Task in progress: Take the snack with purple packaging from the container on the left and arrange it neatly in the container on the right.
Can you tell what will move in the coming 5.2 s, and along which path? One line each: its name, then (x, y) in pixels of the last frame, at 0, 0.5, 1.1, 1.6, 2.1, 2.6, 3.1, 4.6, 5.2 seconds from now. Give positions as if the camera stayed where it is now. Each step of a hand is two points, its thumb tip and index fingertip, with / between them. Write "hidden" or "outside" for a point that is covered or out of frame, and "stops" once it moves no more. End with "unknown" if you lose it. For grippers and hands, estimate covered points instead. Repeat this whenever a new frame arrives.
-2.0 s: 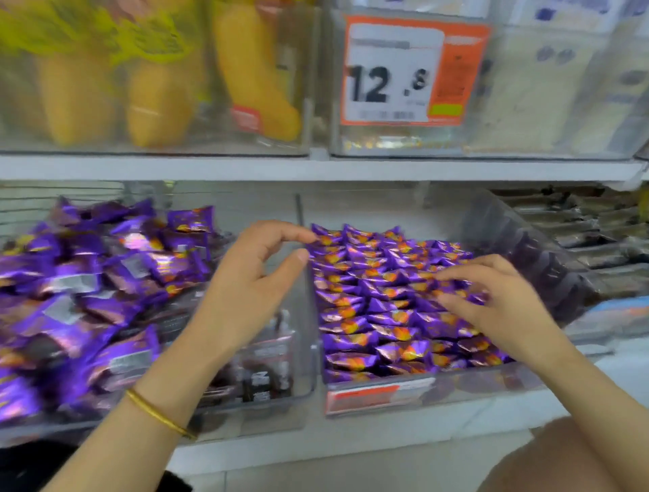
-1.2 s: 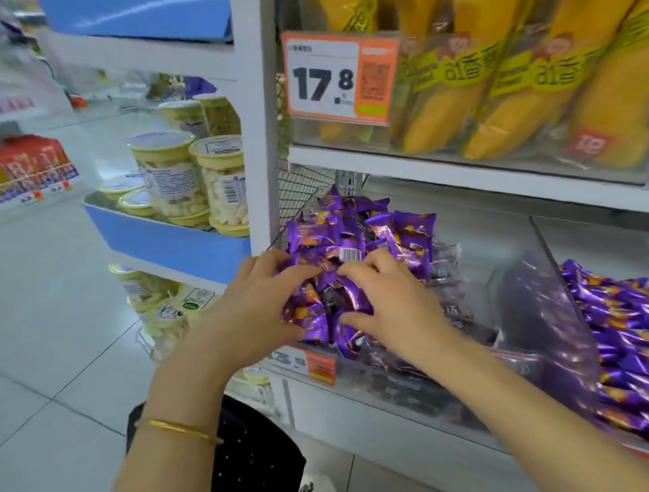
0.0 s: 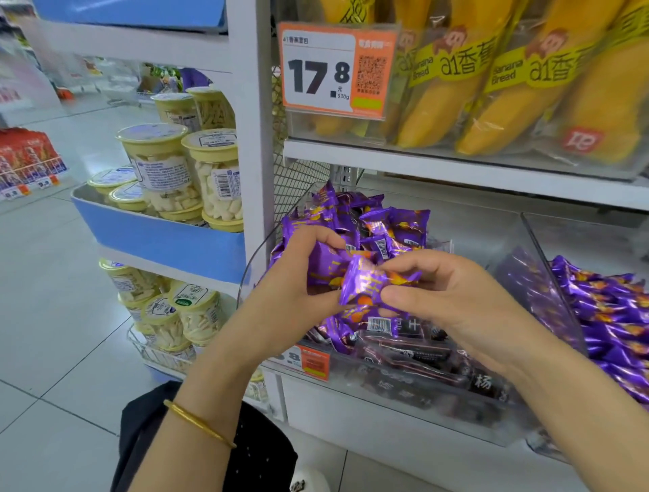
purple snack packets: (355, 278) (499, 258) (568, 282) (574, 286) outside outside outside hidden hidden
left hand: (360, 293)/(351, 248) (489, 289)/(477, 245) (556, 317)/(554, 272) (576, 312)/(558, 253) outside outside outside outside (319, 267)/(313, 242)
right hand: (384, 302)/(377, 277) (552, 272)/(535, 261) (605, 302)/(584, 273) (600, 310)/(587, 247) outside outside outside outside (356, 275)/(367, 254)

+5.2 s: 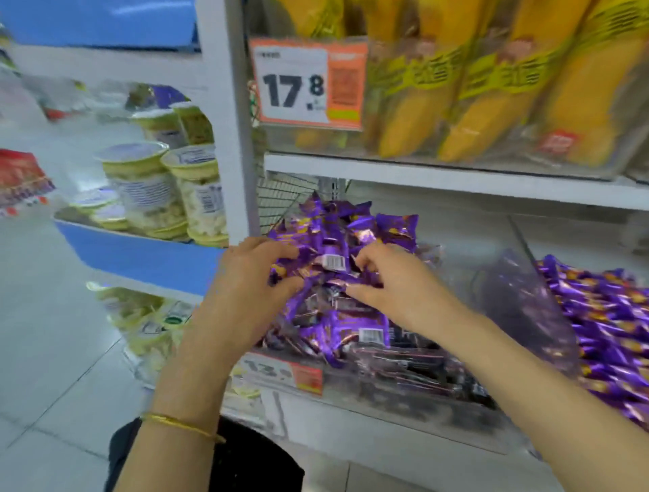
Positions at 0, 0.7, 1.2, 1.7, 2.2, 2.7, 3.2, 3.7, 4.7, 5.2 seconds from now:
purple snack packets: hidden (348, 274) (325, 269) (347, 266) (450, 256) (533, 274) (539, 279) (534, 290) outside outside
left hand: (306, 280)/(300, 255) (304, 299)/(316, 243) (290, 299)/(298, 256) (307, 290)/(300, 262) (410, 290)/(411, 269) (480, 249)/(492, 255) (490, 283)/(491, 267) (557, 298)/(520, 272) outside/(646, 278) outside/(637, 296)
right hand: (344, 286)/(355, 263) (359, 267)/(355, 272) (330, 262)/(335, 265) (358, 262)/(372, 268) (492, 253)/(482, 253) (587, 277)/(585, 280) (600, 287)/(573, 263) (557, 318)/(556, 280) outside outside

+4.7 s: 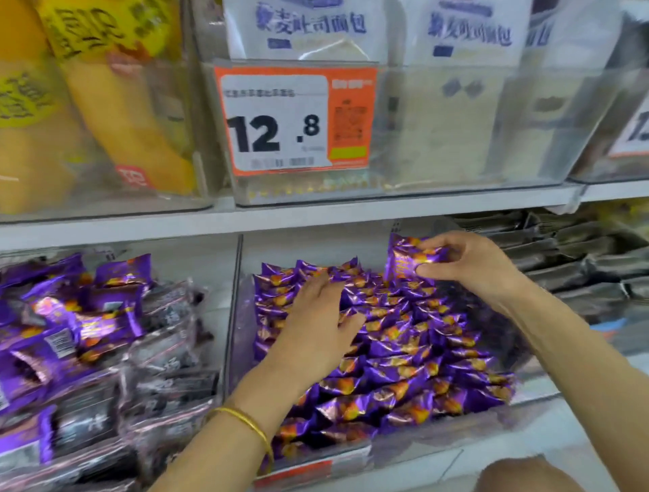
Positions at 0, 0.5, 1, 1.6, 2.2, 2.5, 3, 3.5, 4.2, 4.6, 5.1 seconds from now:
purple snack packets: (414, 258) (390, 270) (384, 270) stops
purple snack packets: hidden hidden hidden hidden hidden hidden (88, 334) (110, 347) (94, 333) (113, 323) (117, 331)
left hand: (362, 310)/(343, 271) (369, 325)/(348, 286) (371, 328)/(352, 287) (371, 327)/(351, 287) (343, 310)/(347, 271) (100, 334)/(118, 315) (65, 350)/(48, 310) (68, 355)/(62, 340) (81, 332)/(104, 301) (109, 343)/(108, 304) (119, 349)/(117, 312)
right hand: (414, 272)/(417, 249) (400, 280)/(392, 263) (393, 281)/(404, 244) (384, 280)/(407, 252) (374, 270)/(381, 246) (163, 328)/(145, 304) (92, 350)/(105, 327) (121, 374)/(124, 329) (129, 340)/(79, 315) (120, 341)/(133, 317) (104, 358)/(118, 320)

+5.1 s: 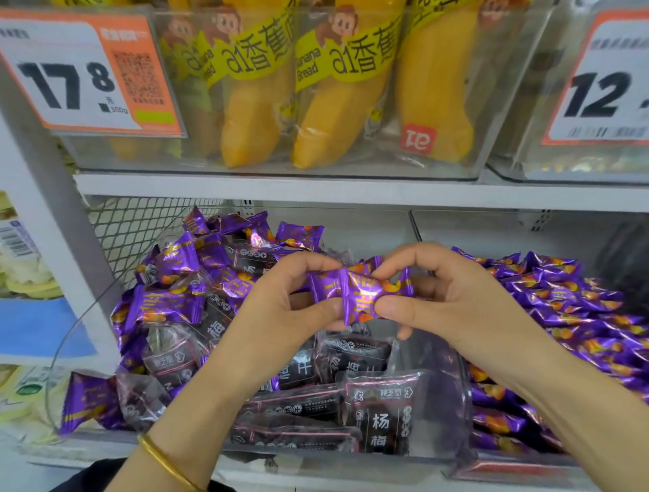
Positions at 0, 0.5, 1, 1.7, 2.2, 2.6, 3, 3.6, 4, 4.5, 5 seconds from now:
purple snack packets: (360, 290) (411, 288) outside (611, 308) (607, 313) hidden hidden hidden hidden hidden hidden
purple snack packets: hidden hidden hidden hidden hidden hidden hidden (304, 235) (272, 263) (273, 276) (222, 268)
left hand: (345, 307)/(345, 271) (393, 304)/(401, 266) (575, 299)/(569, 260) (565, 303)/(561, 274) (563, 299)/(566, 267) (499, 285)/(549, 267) (293, 284)/(314, 263) (225, 271)/(230, 248) (256, 264)/(253, 248) (249, 270)/(245, 240) (223, 258)/(197, 240)
right hand: (380, 314)/(372, 280) (408, 323)/(403, 239) outside (591, 327)/(580, 296) (598, 338)/(585, 292) (622, 317)/(622, 275) (347, 290)/(332, 252) (294, 267)/(316, 247) (271, 306)/(278, 278) (283, 265)/(285, 257) (300, 250)/(291, 245)

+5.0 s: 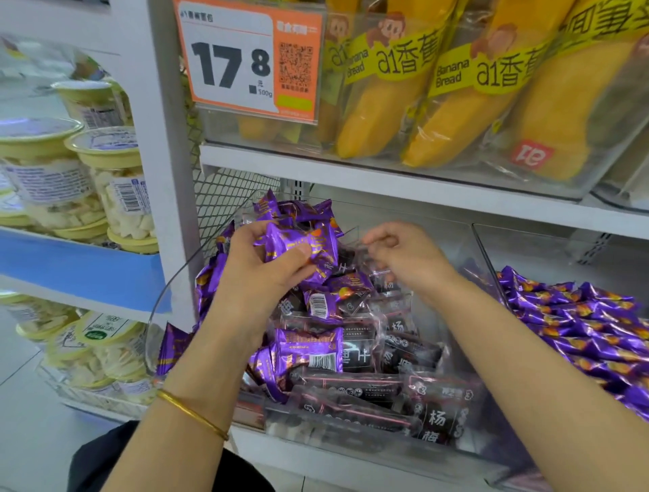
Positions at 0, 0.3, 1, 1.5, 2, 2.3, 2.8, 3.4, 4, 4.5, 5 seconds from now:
purple snack packets: (302, 250) (308, 250) (396, 276) (599, 303) outside outside outside outside outside outside hidden
left hand: (308, 240)/(280, 221) (314, 246)/(286, 220) (371, 261)/(381, 247) (613, 344)/(570, 253) outside outside outside outside (646, 381)/(648, 389) outside (623, 352)/(634, 348)
right hand: (367, 246)/(358, 239) (335, 277)/(353, 275) (405, 285)/(407, 270) (607, 354)/(597, 263) outside outside outside outside outside outside outside

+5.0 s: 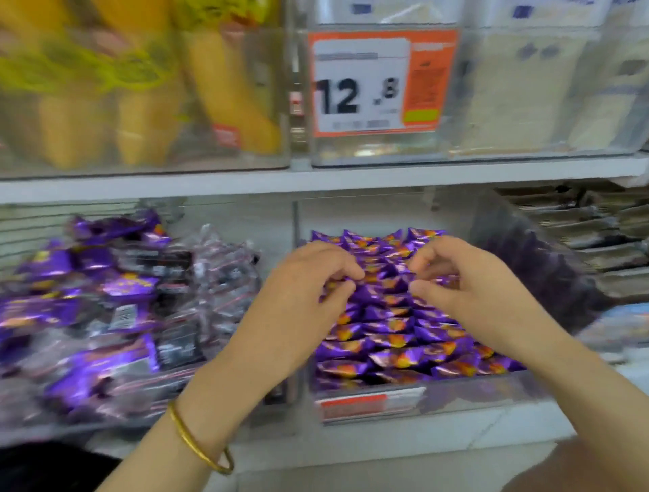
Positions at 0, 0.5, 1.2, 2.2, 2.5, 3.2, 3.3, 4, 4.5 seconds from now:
purple snack packets: hidden hidden (90, 329) (61, 310) (31, 301) (87, 301) (106, 301) (293, 288) (494, 295)
left hand: (350, 286)/(364, 279) (77, 307)/(89, 296) (86, 341)/(93, 297) (55, 299)/(69, 294) (22, 292)/(27, 292) (89, 291)/(82, 280) (110, 288)/(100, 278) (307, 297)/(297, 266) (508, 315)/(483, 258)
right hand: (408, 283)/(410, 273) (111, 355)/(123, 324) (92, 322)/(102, 317) (96, 312)/(98, 294) (43, 386)/(88, 372) (106, 294)/(124, 294) (135, 303)/(135, 292) (310, 309)/(286, 261) (516, 316)/(494, 287)

